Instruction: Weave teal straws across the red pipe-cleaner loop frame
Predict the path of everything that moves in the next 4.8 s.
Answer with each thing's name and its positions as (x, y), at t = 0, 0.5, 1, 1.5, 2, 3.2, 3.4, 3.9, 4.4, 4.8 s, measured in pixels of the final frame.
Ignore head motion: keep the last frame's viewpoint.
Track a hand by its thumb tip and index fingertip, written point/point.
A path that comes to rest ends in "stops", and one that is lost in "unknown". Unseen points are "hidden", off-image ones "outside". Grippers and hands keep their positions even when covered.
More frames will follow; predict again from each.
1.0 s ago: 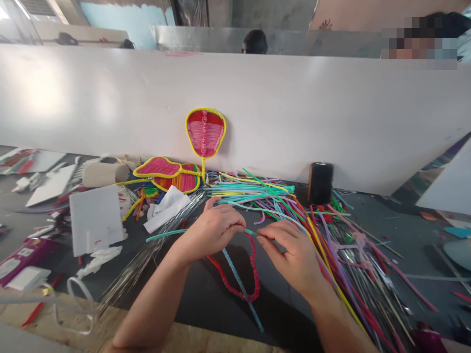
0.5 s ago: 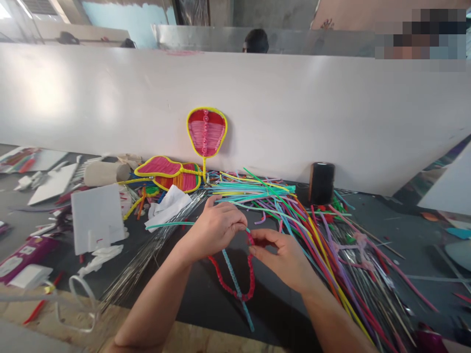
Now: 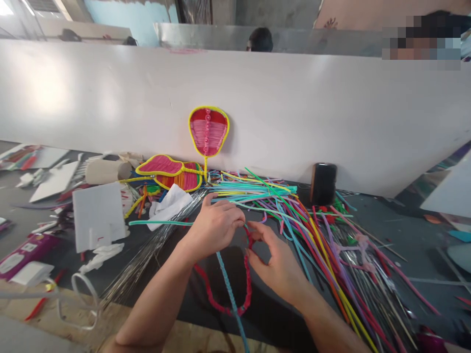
red pipe-cleaner loop frame with blue stem: (224, 272) (228, 266) (230, 265) (229, 258) (233, 259) (236, 257) (243, 247) (257, 261) (273, 268) (273, 267)
teal pipe cleaner: (188, 225) (188, 232) (190, 225) (186, 228) (191, 229) (194, 216) (237, 205) (248, 218) (262, 226) (263, 223)
left hand: (239, 219)/(242, 226) (239, 220)/(241, 227) (243, 220)/(245, 229) (236, 216)/(239, 223) (241, 218)/(245, 225) (242, 213)/(246, 207) (231, 206)/(234, 203) (243, 221)/(246, 224) (255, 225)/(259, 225) (252, 222)/(255, 230)
right hand: (252, 248)/(247, 226) (253, 240)/(243, 225) (256, 233)/(251, 238) (258, 229)/(253, 226) (253, 234)/(253, 235) (257, 227)/(253, 227) (267, 220)/(262, 220) (283, 219)/(272, 212) (279, 226)/(272, 225) (284, 224)/(275, 215)

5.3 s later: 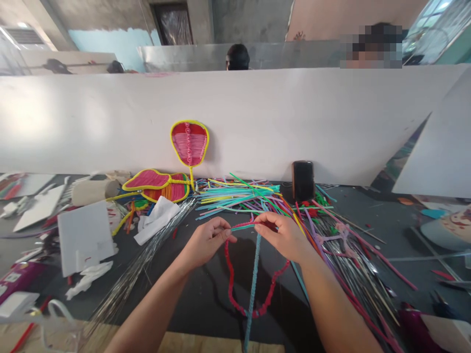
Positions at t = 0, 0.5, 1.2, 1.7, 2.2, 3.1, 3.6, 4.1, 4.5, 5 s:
red pipe-cleaner loop frame with blue stem: (256, 266) (257, 266) (257, 265) (251, 262) (231, 263) (228, 263) (228, 271) stops
teal pipe cleaner: (241, 228) (243, 230) (241, 230) (241, 227) (221, 224) (217, 228) (214, 234) (215, 236) (217, 234) (220, 231)
left hand: (232, 229)/(230, 232) (236, 230)/(238, 235) (235, 236)/(237, 238) (232, 234)/(234, 237) (209, 233)/(209, 236) (206, 236)/(207, 238) (207, 237)/(211, 240) (204, 236)/(205, 243) (209, 236)/(214, 235) (213, 234)/(218, 232)
right hand: (256, 224)/(255, 228) (252, 228)/(245, 220) (252, 224)/(248, 226) (256, 221)/(249, 218) (262, 211)/(255, 208) (247, 226)/(243, 223) (222, 230)/(217, 225) (225, 232)/(218, 229) (226, 231)/(219, 228) (228, 229)/(220, 229)

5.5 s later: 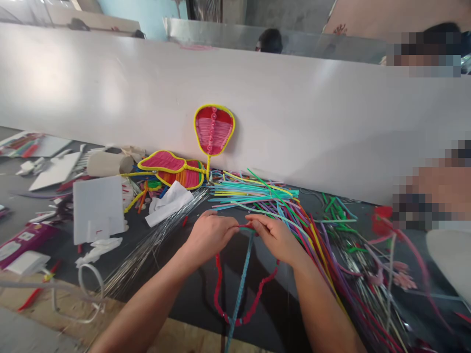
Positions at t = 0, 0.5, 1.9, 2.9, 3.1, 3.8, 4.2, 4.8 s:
left hand: (237, 227)/(238, 231) (236, 227)/(237, 230) (231, 231)/(233, 237) (233, 234)/(231, 234) (233, 234)/(230, 233) (234, 233)/(230, 236) (233, 234)/(229, 236) (236, 229)/(231, 232)
right hand: (252, 223)/(243, 219) (248, 229)/(241, 227) (245, 229)/(238, 226) (247, 227)/(241, 229) (248, 225)/(243, 228) (257, 222)/(248, 218) (256, 225)/(249, 223) (271, 215)/(260, 212)

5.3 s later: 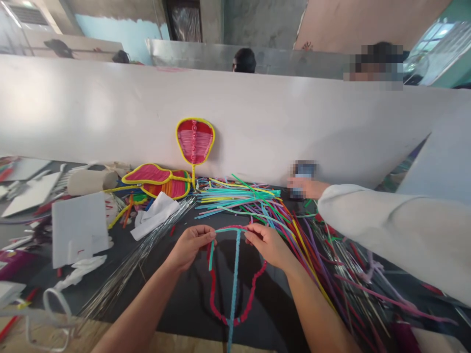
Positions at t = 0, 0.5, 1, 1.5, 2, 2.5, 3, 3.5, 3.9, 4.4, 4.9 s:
right hand: (246, 232)/(242, 235) (245, 233)/(241, 230) (245, 233)/(241, 232) (246, 230)/(241, 223) (246, 228)/(242, 216) (311, 198)/(301, 190) (313, 196)/(299, 191) (309, 186)/(314, 174) (295, 196)/(302, 186) (296, 203)/(299, 194) (293, 198)/(298, 188)

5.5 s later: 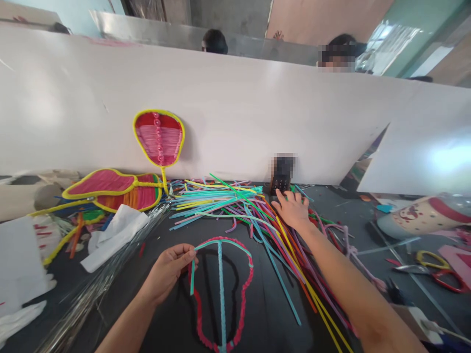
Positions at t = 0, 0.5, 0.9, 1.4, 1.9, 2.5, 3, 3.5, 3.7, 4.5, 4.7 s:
red pipe-cleaner loop frame with blue stem: (222, 288) (221, 289) (221, 290) (222, 294) (222, 299) (229, 296) (234, 302) (234, 307) (235, 309) (233, 307) (233, 302)
teal pipe cleaner: (209, 242) (209, 243) (209, 243) (209, 243) (206, 251) (209, 247) (205, 266) (203, 276) (200, 281) (223, 251) (223, 250)
left hand: (198, 251)/(196, 256) (197, 251)/(196, 256) (197, 251)/(195, 257) (197, 254)/(196, 256) (197, 256)/(195, 257) (206, 253)/(203, 254) (211, 256)/(209, 260) (213, 260)/(211, 263) (215, 264)/(212, 264) (212, 258)/(208, 261) (213, 256)/(209, 260)
right hand: (276, 201)/(277, 189) (272, 199)/(276, 188) (272, 197)/(276, 186) (236, 227)/(236, 208) (215, 272)/(211, 249) (214, 271)/(210, 260) (205, 276)/(202, 275) (204, 274)/(205, 276) (203, 277)/(204, 278) (297, 193)/(293, 189) (296, 191)/(296, 186)

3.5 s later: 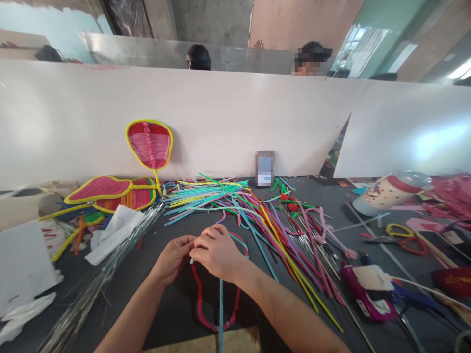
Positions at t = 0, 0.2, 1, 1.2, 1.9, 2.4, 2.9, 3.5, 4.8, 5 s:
red pipe-cleaner loop frame with blue stem: (221, 279) (221, 281) (220, 280) (220, 276) (221, 270) stops
teal pipe cleaner: (193, 257) (191, 261) (210, 236) stops
right hand: (194, 255)/(195, 257) (193, 257)/(194, 259) (276, 183)/(273, 181) (277, 182)/(278, 179) (268, 179)/(269, 178) (268, 178)/(269, 179) (274, 178)/(274, 178) (283, 180)/(280, 178) stops

